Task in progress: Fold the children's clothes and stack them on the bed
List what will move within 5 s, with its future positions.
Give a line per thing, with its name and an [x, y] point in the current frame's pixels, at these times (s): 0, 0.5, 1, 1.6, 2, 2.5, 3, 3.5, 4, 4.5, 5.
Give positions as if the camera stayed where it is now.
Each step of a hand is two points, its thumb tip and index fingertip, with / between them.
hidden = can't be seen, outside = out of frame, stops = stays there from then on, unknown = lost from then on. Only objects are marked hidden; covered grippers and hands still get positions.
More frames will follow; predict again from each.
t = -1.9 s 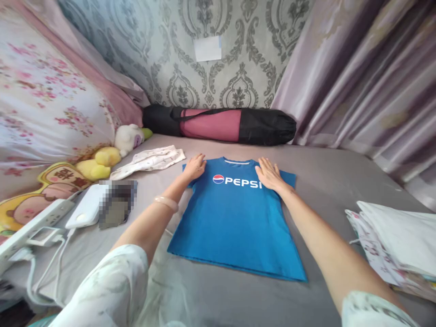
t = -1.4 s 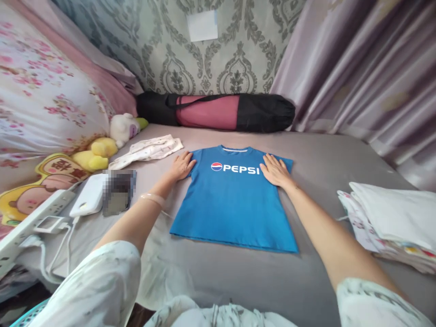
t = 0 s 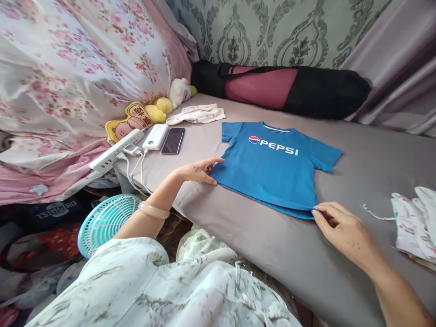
left hand: [217, 184]/[225, 162] [222, 173]/[223, 167] [207, 174]/[220, 169] [212, 179]/[216, 180] [247, 153]/[253, 149] [247, 158]/[247, 148] [226, 176]/[225, 157] [225, 169]/[212, 171] [216, 170]/[208, 171] [251, 157]/[250, 147] [260, 139]/[256, 132]
right hand: [316, 212]/[313, 212] [314, 215]/[309, 211] [330, 223]/[319, 212] [331, 233]/[319, 237] [288, 162]/[283, 156] [287, 170]/[291, 160] [297, 213]/[291, 194] [301, 229]/[296, 206] [303, 230]/[297, 207] [281, 174]/[287, 162] [284, 147]/[290, 141]

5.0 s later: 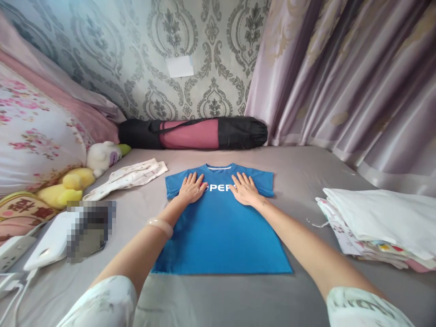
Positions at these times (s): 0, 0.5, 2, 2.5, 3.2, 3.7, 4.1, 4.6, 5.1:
left hand: [207, 184]/[202, 175] [207, 171]/[202, 167] [216, 174]/[214, 168] [241, 174]/[241, 170] [268, 182]/[269, 180] [253, 165]/[252, 165] [230, 171]/[229, 171] [231, 172]/[227, 176] [235, 167]/[235, 165]
right hand: [230, 186]/[233, 176] [228, 170]/[233, 166] [274, 212]/[274, 220] [271, 237]/[289, 252] [272, 245]/[281, 258] [273, 253]/[276, 257] [265, 259]/[261, 257] [260, 247]/[250, 248] [250, 251]/[244, 226]

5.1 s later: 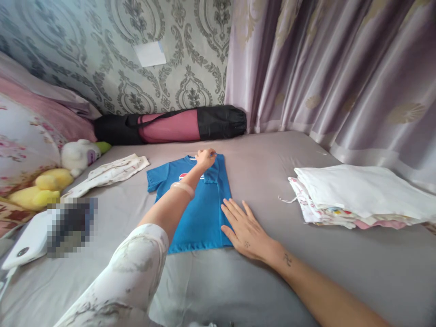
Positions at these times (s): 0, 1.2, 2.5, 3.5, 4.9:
left hand: [215, 155]/[216, 154] [218, 158]/[217, 154] [208, 174]/[210, 172] [205, 164]/[199, 163] [215, 174]/[214, 167]
right hand: [223, 228]/[220, 207] [224, 232]/[219, 214] [215, 161]/[220, 155] [215, 165]/[213, 164] [217, 163]/[216, 157]

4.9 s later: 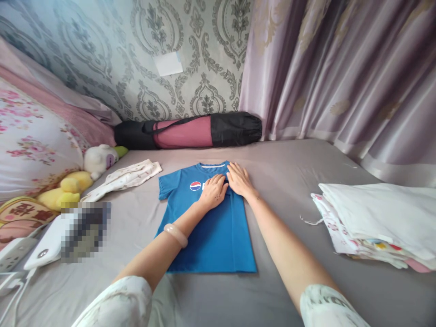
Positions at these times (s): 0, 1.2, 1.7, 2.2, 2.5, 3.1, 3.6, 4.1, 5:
left hand: [227, 185]/[227, 177] [207, 186]/[213, 179] [217, 187]/[214, 184] [218, 189]/[216, 181] [216, 189]/[219, 179] [210, 186]/[215, 180] [199, 182]/[202, 176] [156, 209]/[156, 210] [159, 239]/[156, 240]
right hand: [229, 173]/[228, 166] [219, 173]/[226, 166] [223, 185]/[218, 179] [222, 179]/[219, 177] [229, 172]/[226, 165] [218, 177]/[225, 168] [221, 170]/[229, 163] [221, 172]/[230, 165] [224, 225]/[226, 203]

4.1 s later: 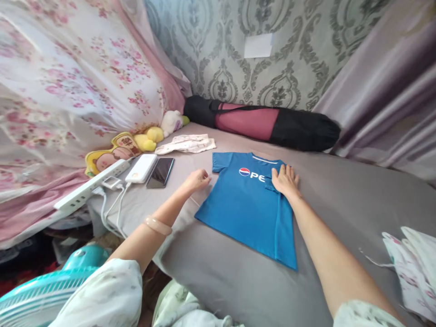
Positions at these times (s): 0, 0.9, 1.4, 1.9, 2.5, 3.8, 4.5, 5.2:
blue Pepsi T-shirt: [253, 202] [253, 202] [250, 198] [248, 198] [248, 194] [257, 202] stops
left hand: [210, 178]/[208, 179] [209, 203]/[205, 202] [208, 201]/[203, 205] [205, 201]/[203, 206] [203, 207]/[204, 198] [222, 216]/[228, 213] [217, 223]/[230, 217] [223, 224]/[231, 221]
right hand: [274, 169]/[283, 166] [269, 217]/[274, 199] [262, 208]/[266, 198] [215, 158]/[214, 161] [214, 160]/[213, 158] [250, 165]/[250, 168] [261, 165]/[260, 163] [245, 155]/[245, 155]

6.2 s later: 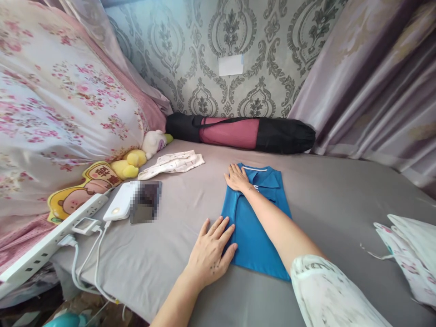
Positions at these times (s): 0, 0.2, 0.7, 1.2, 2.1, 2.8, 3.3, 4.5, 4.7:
left hand: [235, 248]/[238, 227] [230, 240]/[233, 226] [210, 231]/[217, 221] [202, 230]/[209, 219] [201, 230]/[209, 218] [225, 186]/[229, 178] [233, 178]/[238, 172] [231, 166]/[233, 162] [234, 168]/[236, 165]
right hand: [225, 174]/[229, 167] [227, 172]/[230, 166] [227, 181]/[232, 173] [218, 197]/[226, 185] [211, 226]/[218, 208] [257, 172]/[256, 174] [254, 177]/[255, 177] [236, 181]/[234, 183] [236, 180]/[237, 172]

